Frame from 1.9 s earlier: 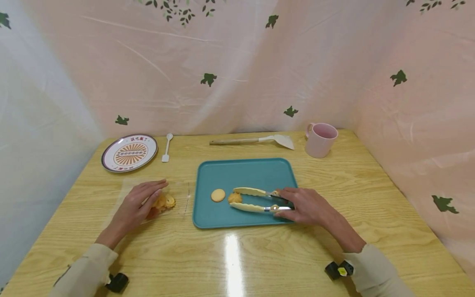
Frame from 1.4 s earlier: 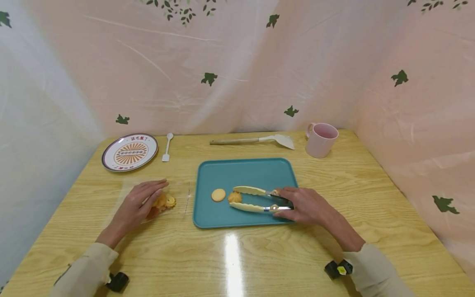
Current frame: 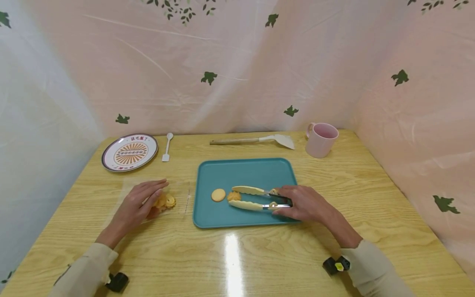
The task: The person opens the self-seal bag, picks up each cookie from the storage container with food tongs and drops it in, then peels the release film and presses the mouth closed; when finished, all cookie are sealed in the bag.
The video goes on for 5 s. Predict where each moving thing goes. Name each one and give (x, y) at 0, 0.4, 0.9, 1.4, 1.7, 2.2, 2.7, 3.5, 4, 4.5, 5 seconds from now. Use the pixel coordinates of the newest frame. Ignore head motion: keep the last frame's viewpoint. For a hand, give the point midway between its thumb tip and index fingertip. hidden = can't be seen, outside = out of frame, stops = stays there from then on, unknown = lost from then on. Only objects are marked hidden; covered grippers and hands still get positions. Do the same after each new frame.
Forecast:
metal food tongs with yellow tips: (276, 200) (276, 200) (277, 200) (276, 198) (275, 198) (273, 195) (274, 196) (274, 194) (267, 194) (249, 194) (235, 195)
flower-shaped golden cookie: (235, 196) (235, 196) (235, 197) (235, 195) (235, 195) (231, 193) (232, 193) (232, 191) (224, 192) (206, 193) (193, 196)
right hand: (275, 203) (275, 203) (276, 203) (274, 200) (274, 200) (271, 200) (273, 200) (273, 197) (264, 197) (247, 196) (234, 197)

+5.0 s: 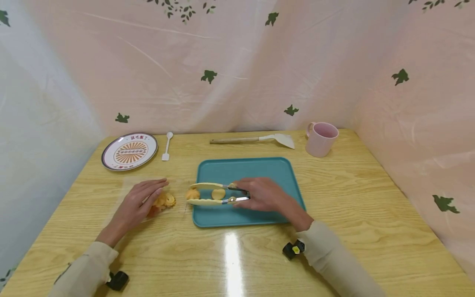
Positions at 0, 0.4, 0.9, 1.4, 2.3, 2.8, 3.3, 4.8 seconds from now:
metal food tongs with yellow tips: (235, 194) (228, 194) (219, 195) (215, 196) (210, 194) (206, 194) (203, 194) (213, 194)
flower-shaped golden cookie: (193, 195) (187, 196) (177, 197) (174, 198) (168, 197) (165, 198) (163, 198) hidden
right hand: (234, 196) (227, 196) (219, 198) (215, 199) (210, 199) (205, 200) (203, 199) (212, 197)

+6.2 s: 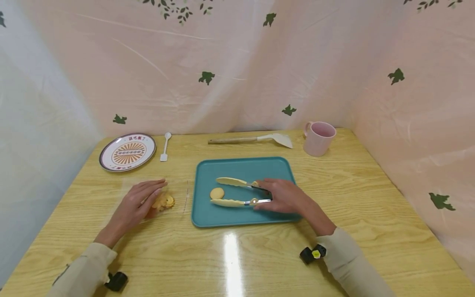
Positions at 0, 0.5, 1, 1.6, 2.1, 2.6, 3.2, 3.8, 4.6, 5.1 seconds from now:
metal food tongs with yellow tips: (258, 193) (258, 194) (258, 194) (257, 194) (256, 195) (256, 194) (256, 195) (249, 193) (224, 193) (215, 193)
smooth round pale cookie: (217, 193) (217, 193) (217, 193) (217, 193) (216, 195) (216, 195) (216, 195) (207, 193) (182, 196) (173, 198)
right hand: (256, 196) (257, 196) (256, 196) (255, 197) (255, 197) (255, 197) (255, 198) (247, 195) (223, 196) (215, 198)

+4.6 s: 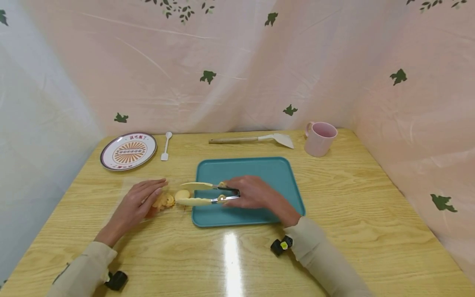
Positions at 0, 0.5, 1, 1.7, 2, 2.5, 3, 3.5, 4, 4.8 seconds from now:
metal food tongs with yellow tips: (225, 193) (216, 193) (216, 194) (213, 194) (212, 194) (211, 194) (210, 194) (222, 192) (249, 189) (297, 186)
smooth round pale cookie: (183, 196) (173, 197) (173, 198) (172, 198) stops
right hand: (224, 195) (216, 197) (215, 199) (214, 200) (212, 199) (211, 201) (212, 201) (220, 197) (248, 195) (298, 194)

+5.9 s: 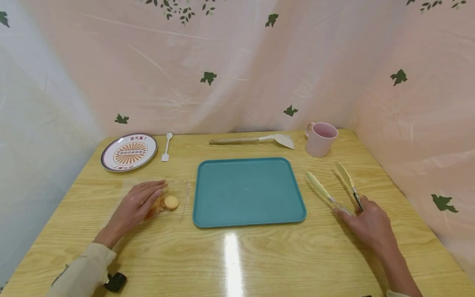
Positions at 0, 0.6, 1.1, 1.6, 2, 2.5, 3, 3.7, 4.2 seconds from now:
right hand: (346, 211) (343, 210) (343, 209) (347, 205) (354, 191) (280, 192) (205, 216) (171, 216) (169, 218)

